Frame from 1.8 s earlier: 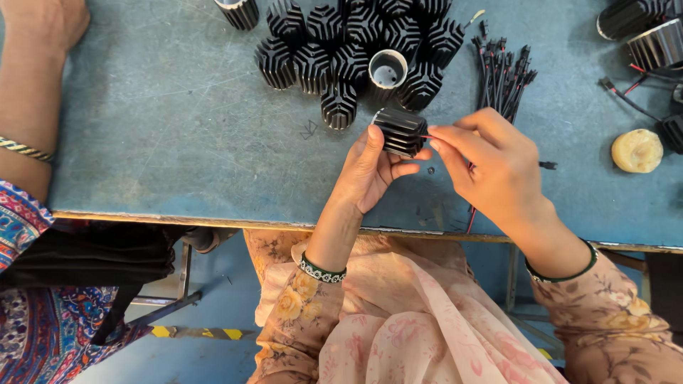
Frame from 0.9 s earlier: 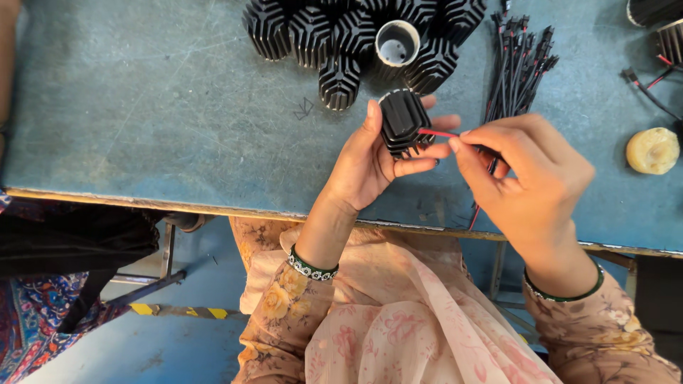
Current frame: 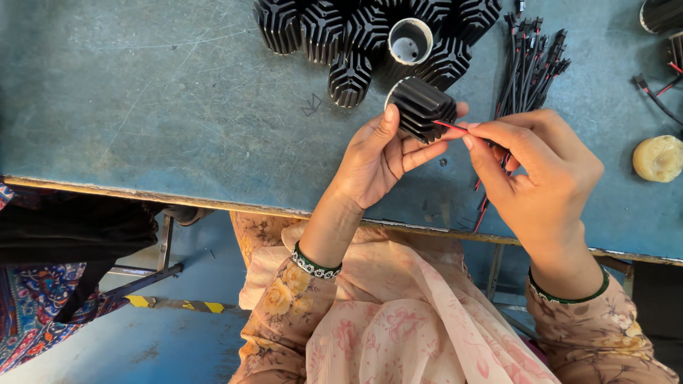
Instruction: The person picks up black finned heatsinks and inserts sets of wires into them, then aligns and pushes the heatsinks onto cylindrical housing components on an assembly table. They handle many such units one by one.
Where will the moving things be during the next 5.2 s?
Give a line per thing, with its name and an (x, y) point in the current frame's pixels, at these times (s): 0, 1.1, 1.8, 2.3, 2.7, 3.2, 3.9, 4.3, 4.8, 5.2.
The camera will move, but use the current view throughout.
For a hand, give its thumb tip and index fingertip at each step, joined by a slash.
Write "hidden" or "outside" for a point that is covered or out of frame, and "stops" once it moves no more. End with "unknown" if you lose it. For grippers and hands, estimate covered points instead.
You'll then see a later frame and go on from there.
black finned heatsink: (420, 110) (417, 120) (417, 115) (428, 125) (435, 139) (554, 163) (484, 148) (450, 147) (437, 136) (441, 142)
black and red wire with connector: (496, 145) (536, 167) (500, 155) (480, 149) stops
left hand: (387, 100)/(440, 101) (369, 109)/(435, 115) (369, 97)/(442, 118) (379, 108)/(443, 121) (395, 126)/(433, 103) (387, 124)/(427, 111) (392, 129)/(416, 116) (408, 146)/(445, 110) (391, 119)/(438, 126) (414, 143)/(435, 98)
right hand: (468, 136)/(479, 124) (504, 148)/(516, 140) (466, 139)/(473, 119) (429, 170)/(466, 107) (416, 165)/(458, 122) (571, 135)/(507, 123) (509, 132)/(454, 115) (416, 170)/(486, 131) (406, 163)/(493, 107) (415, 170)/(490, 120)

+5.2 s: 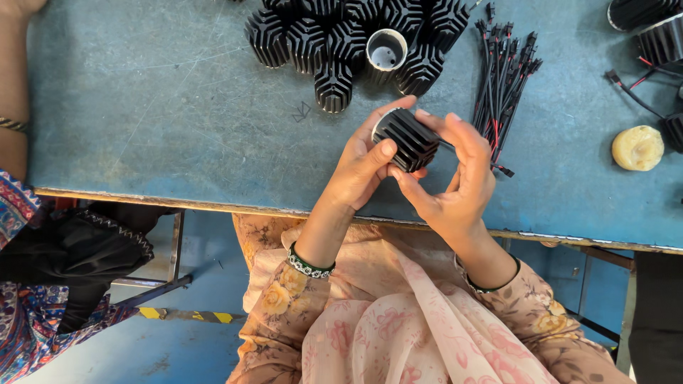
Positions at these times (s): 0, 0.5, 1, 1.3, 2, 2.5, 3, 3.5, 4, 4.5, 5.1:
black finned heatsink: (406, 140) (404, 153) (399, 154) (397, 152) (404, 138) (401, 149) (380, 155) stops
black and red wire with connector: (450, 147) (450, 147) (450, 147) (450, 147) (450, 147) (450, 147) (462, 140) (439, 168) (403, 162) (348, 162) (360, 158)
clear plastic bag: hidden hidden hidden hidden hidden hidden hidden outside (632, 18) hidden outside
left hand: (387, 143)/(410, 103) (397, 175)/(408, 97) (383, 163)/(419, 103) (370, 150)/(422, 111) (373, 130)/(413, 135) (342, 135)/(340, 100) (372, 159)/(363, 141) (413, 170)/(417, 152) (336, 155)/(341, 136) outside outside
right hand: (393, 169)/(453, 119) (404, 177)/(451, 138) (396, 179)/(465, 129) (390, 174)/(470, 120) (401, 168)/(449, 101) (401, 173)/(426, 124) (452, 144)/(458, 138) (442, 170)/(445, 160) (611, 69)/(616, 31) unknown

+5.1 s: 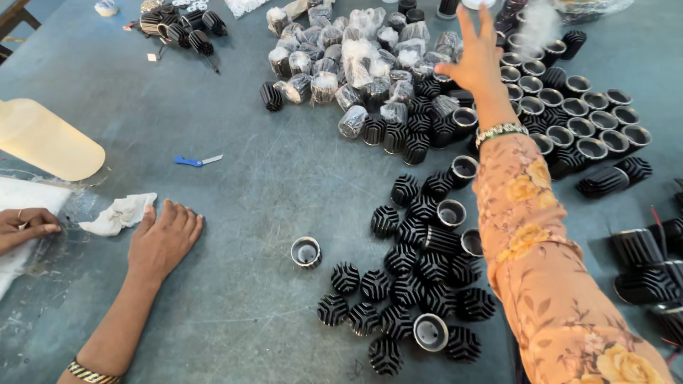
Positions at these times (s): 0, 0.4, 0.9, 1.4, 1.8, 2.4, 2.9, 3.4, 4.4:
clear plastic bag: (537, 27) (612, 74) (601, 68) (569, 56) (491, 156) (484, 205) (506, 240) (547, 230) hidden
left hand: (156, 215)/(163, 200) (141, 219)/(152, 207) (142, 215)/(159, 201) (149, 214)/(156, 202) (146, 217)/(148, 214) outside outside stops
right hand: (441, 70)/(464, 10) (586, 86)/(636, 62) (587, 80)/(621, 62) (625, 16)/(599, 15) (492, 154)/(512, 120) (477, 217)/(473, 205) (495, 234)/(501, 228) (545, 204)/(551, 198) (679, 234)/(664, 216)

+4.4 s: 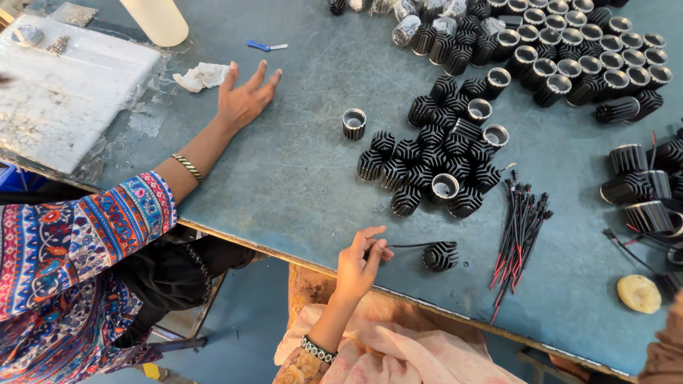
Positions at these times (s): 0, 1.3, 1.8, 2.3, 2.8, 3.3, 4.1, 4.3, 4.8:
black and red wire with connector: (406, 245) (408, 245) (413, 229) (465, 288) (493, 300) (464, 288) (506, 297) (506, 284) (487, 295)
left hand: (382, 241)/(381, 229) (379, 243)/(379, 231) (381, 228)/(381, 213) (413, 268)/(416, 249) (435, 280)/(433, 272) (430, 285)/(428, 279) (452, 259)/(443, 259) (476, 274)/(466, 257) (446, 264)/(443, 261)
right hand: (668, 87)/(662, 84) (542, 26)/outside (446, 226)/(434, 198) (457, 289)/(448, 278) (467, 290)/(460, 282) (450, 287)/(447, 277) (479, 288)/(478, 282) (481, 281)/(476, 276) (460, 289)/(456, 278)

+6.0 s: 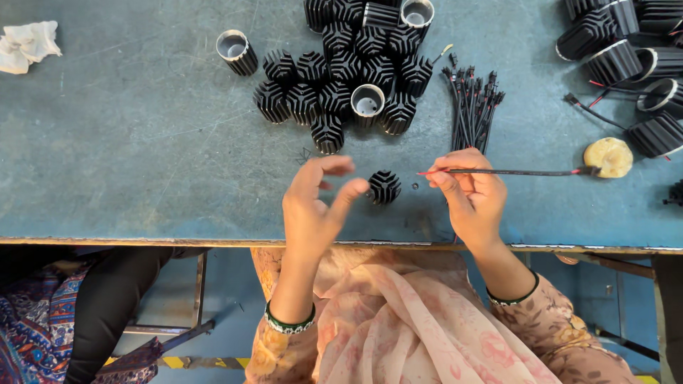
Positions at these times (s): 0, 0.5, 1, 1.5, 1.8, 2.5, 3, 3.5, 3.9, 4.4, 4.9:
black and red wire with connector: (510, 172) (483, 198) (453, 220) (437, 225) (429, 231) (433, 226) (431, 225) (409, 223) (412, 212) (406, 213) (400, 206)
left hand: (366, 184)/(348, 162) (398, 209)/(383, 176) (395, 208)/(373, 169) (390, 205)/(376, 170) (389, 207)/(376, 171) stops
right hand: (437, 174)/(439, 166) (410, 192)/(414, 185) (394, 199)/(397, 189) (390, 199)/(398, 191) (394, 211)/(398, 197) (397, 204)/(392, 192) (399, 204)/(391, 192) (392, 209)/(392, 195) (395, 205)/(400, 200) (392, 202)/(395, 199) (388, 202)/(394, 194)

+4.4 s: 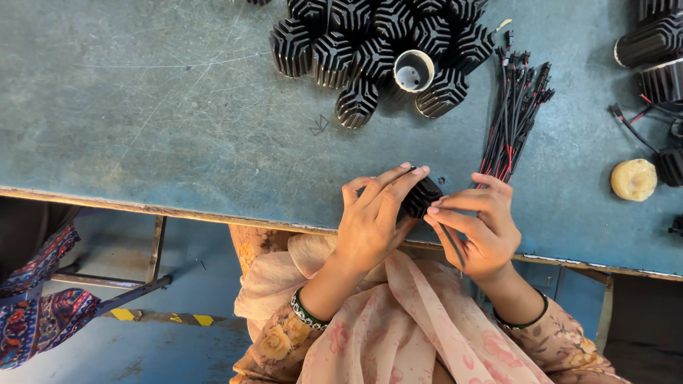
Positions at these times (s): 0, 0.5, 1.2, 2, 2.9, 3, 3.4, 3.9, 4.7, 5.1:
black finned heatsink: (419, 195) (420, 196) (424, 199) (424, 202) (461, 232) (457, 223) (589, 134) (653, 70) outside outside
black and red wire with connector: (445, 229) (438, 219) (435, 212) (430, 204) (448, 193) (467, 193) (631, 119) (682, 58) outside outside
left hand: (417, 212)/(417, 175) (416, 213)/(418, 179) (417, 212)/(419, 179) (418, 216)/(422, 180) (443, 251)/(456, 251) (441, 250)/(453, 250) (433, 206)/(448, 211) (428, 200)/(436, 187) (430, 201)/(434, 177) (426, 199)/(426, 176)
right hand: (427, 211)/(438, 212) (422, 210)/(436, 205) (431, 230)/(456, 224) (438, 230)/(455, 228) (441, 181)/(431, 182) (457, 177)/(445, 179) (614, 126)/(615, 130) outside (596, 101)/(641, 78) (447, 111)/(478, 53)

